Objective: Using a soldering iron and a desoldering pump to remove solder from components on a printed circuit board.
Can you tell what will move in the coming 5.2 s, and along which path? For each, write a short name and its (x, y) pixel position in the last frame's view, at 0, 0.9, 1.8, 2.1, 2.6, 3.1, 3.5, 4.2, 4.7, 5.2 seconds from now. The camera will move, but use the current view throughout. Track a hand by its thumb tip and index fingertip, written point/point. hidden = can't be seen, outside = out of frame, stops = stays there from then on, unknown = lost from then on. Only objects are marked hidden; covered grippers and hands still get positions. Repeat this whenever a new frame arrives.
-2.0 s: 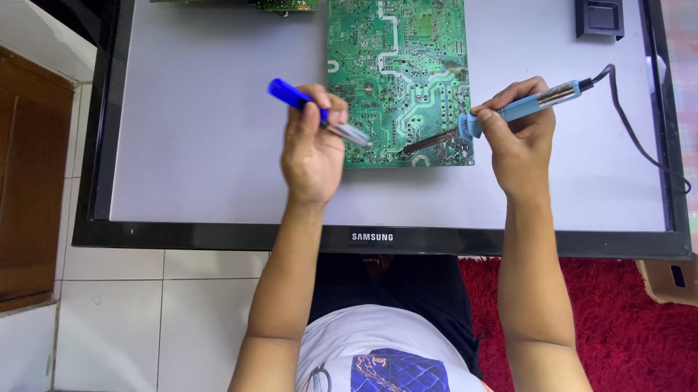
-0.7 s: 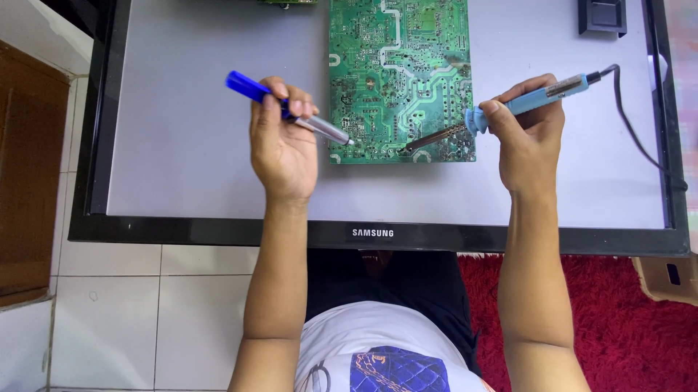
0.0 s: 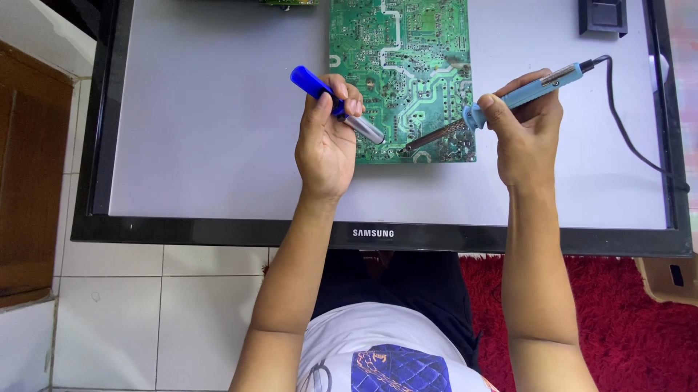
blue and silver desoldering pump: (339, 107) (352, 113) (312, 113) (301, 113) (271, 115) (282, 108) stops
light blue soldering iron: (495, 108) (496, 112) (495, 115) (505, 114) (512, 112) (511, 106) (511, 106) (506, 107) (505, 101) (514, 99)
left hand: (325, 98)/(339, 101) (361, 107)/(359, 96) (297, 97)/(313, 103) (284, 101)/(299, 102) (223, 111)/(265, 111) (276, 97)/(279, 85) (266, 96)/(277, 87) (258, 93)/(274, 96) stops
right hand: (483, 95)/(503, 93) (488, 94)/(509, 97) (490, 102)/(506, 102) (505, 97)/(521, 99) (515, 94)/(530, 97) (517, 90)/(532, 94) (521, 91)/(535, 96) (503, 98)/(522, 96) (500, 97)/(515, 89) (516, 85)/(532, 88)

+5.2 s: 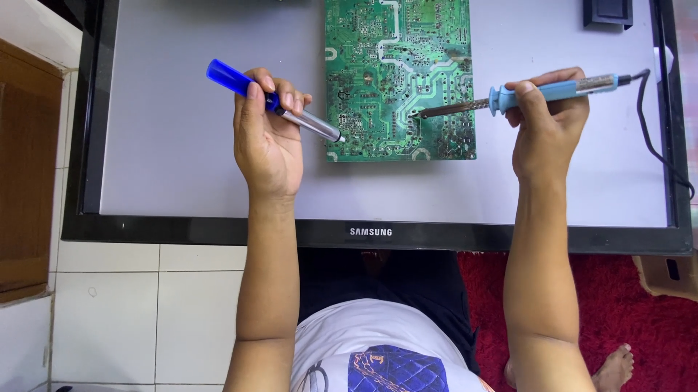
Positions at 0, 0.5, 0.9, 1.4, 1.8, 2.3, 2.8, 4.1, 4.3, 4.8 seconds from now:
blue and silver desoldering pump: (275, 103) (280, 103) (286, 100) (297, 90) (305, 82) (316, 82) (320, 87) (325, 87) (328, 86) (312, 85)
light blue soldering iron: (517, 97) (513, 91) (510, 89) (511, 88) (509, 87) (506, 96) (497, 65) (506, 80) stops
left hand: (252, 88)/(270, 91) (258, 90)/(274, 91) (264, 85)/(281, 86) (296, 80)/(292, 68) (316, 73)/(300, 53) (327, 71)/(313, 55) (330, 76)/(319, 61) (335, 78)/(323, 62) (339, 78)/(327, 62) (320, 76)/(307, 61)
right hand: (520, 82)/(537, 86) (521, 71)/(537, 76) (522, 67)/(536, 75) (522, 63)/(536, 72) (522, 63)/(535, 73) (522, 76)/(534, 85) (503, 39)/(519, 42) (490, 66)/(511, 66) (483, 71)/(505, 68) (512, 56)/(524, 64)

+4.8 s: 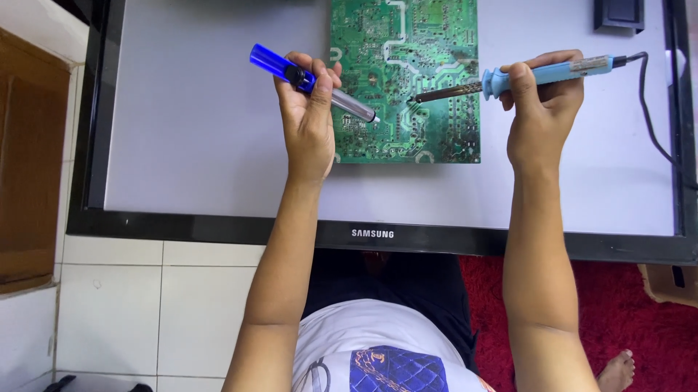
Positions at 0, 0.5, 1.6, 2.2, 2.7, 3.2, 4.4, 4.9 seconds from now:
light blue soldering iron: (510, 82) (508, 90) (497, 55) (510, 72) (507, 77) (507, 80) (507, 81) (508, 74)
left hand: (324, 77)/(311, 61) (308, 75)/(296, 63) (300, 75)/(295, 71) (301, 76)/(295, 70) (302, 76)/(295, 71) (299, 74)/(294, 70) (301, 68)/(295, 55) (218, 77)/(285, 81)
right hand: (519, 60)/(532, 68) (527, 71)/(535, 79) (478, 43)/(498, 41) (522, 52)/(531, 60) (518, 62)/(529, 63) (512, 64)/(531, 63) (522, 61)/(537, 66) (521, 52)/(536, 58)

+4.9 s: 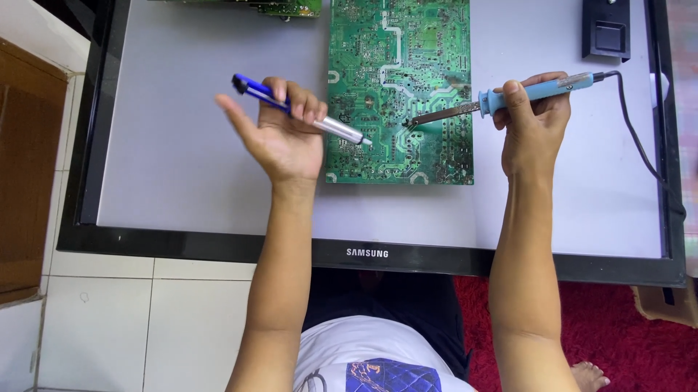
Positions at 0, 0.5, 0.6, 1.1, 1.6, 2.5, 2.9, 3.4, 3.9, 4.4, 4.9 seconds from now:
blue and silver desoldering pump: (303, 112) (280, 106) (291, 106) (289, 110) (281, 110) (279, 110) (274, 109) (273, 109) stops
light blue soldering iron: (501, 101) (501, 102) (501, 101) (504, 109) (502, 114) (472, 98) (460, 80) (469, 79) (475, 72) (489, 95) (486, 110)
left hand: (218, 101)/(283, 105) (282, 91)/(285, 74) (294, 95)/(302, 86) (287, 99)/(300, 102) (276, 95)/(289, 99) (278, 97)/(286, 95) (277, 98)/(276, 93) (280, 97)/(275, 93) (288, 101)/(272, 91) (288, 95)/(267, 86) (285, 97)/(262, 88)
right hand: (512, 81)/(527, 87) (509, 84)/(527, 90) (508, 83)/(525, 90) (514, 89)/(529, 97) (513, 95)/(529, 105) (457, 85)/(483, 80) (437, 71)/(458, 71) (452, 62)/(472, 65) (461, 53)/(484, 57) (491, 72)/(506, 82) (501, 91)/(510, 98)

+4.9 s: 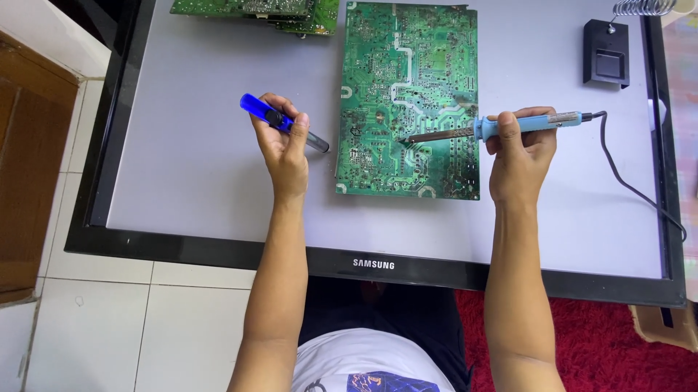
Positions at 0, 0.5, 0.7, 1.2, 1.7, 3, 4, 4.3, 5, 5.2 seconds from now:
blue and silver desoldering pump: (286, 124) (285, 125) (285, 125) (285, 126) (284, 127) (286, 126) (276, 121) (309, 103) (334, 106) (341, 102)
light blue soldering iron: (493, 128) (494, 128) (496, 130) (497, 131) (494, 132) (493, 136) (471, 126) (466, 110) (477, 115) (480, 113)
left hand: (301, 109)/(280, 101) (303, 112)/(282, 103) (304, 112)/(282, 105) (304, 113)/(282, 104) (303, 113)/(280, 104) (304, 113)/(283, 105) (281, 109)/(254, 97) (307, 86)/(290, 80) (329, 86)/(342, 71) (340, 83)/(347, 75)
right hand: (507, 111)/(515, 118) (510, 110)/(517, 117) (513, 109)/(519, 117) (510, 113)/(519, 120) (510, 114)/(518, 121) (510, 119)/(520, 126) (455, 119)/(469, 113) (450, 101)/(462, 101) (461, 104)/(476, 103) (465, 101)/(479, 101)

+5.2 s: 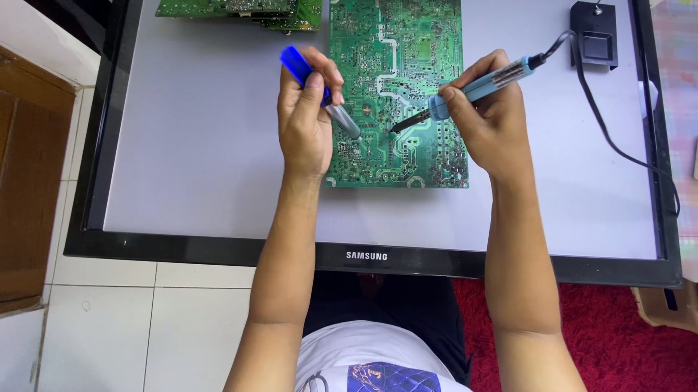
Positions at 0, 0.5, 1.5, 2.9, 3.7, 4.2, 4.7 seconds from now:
blue and silver desoldering pump: (321, 94) (312, 104) (287, 120) (289, 120) (264, 91) (289, 96) (278, 86)
light blue soldering iron: (460, 98) (469, 104) (467, 116) (447, 97) (494, 102) (482, 86) (474, 92)
left hand: (318, 74)/(325, 66) (310, 89)/(319, 70) (306, 112)/(290, 95) (282, 107)/(305, 116) (225, 74)/(267, 81) (290, 94)/(296, 74) (263, 70)/(277, 75)
right hand: (445, 87)/(459, 86) (456, 94)/(476, 91) (458, 109)/(473, 103) (431, 93)/(442, 89) (501, 88)/(514, 93) (487, 71)/(496, 78) (478, 77)/(489, 83)

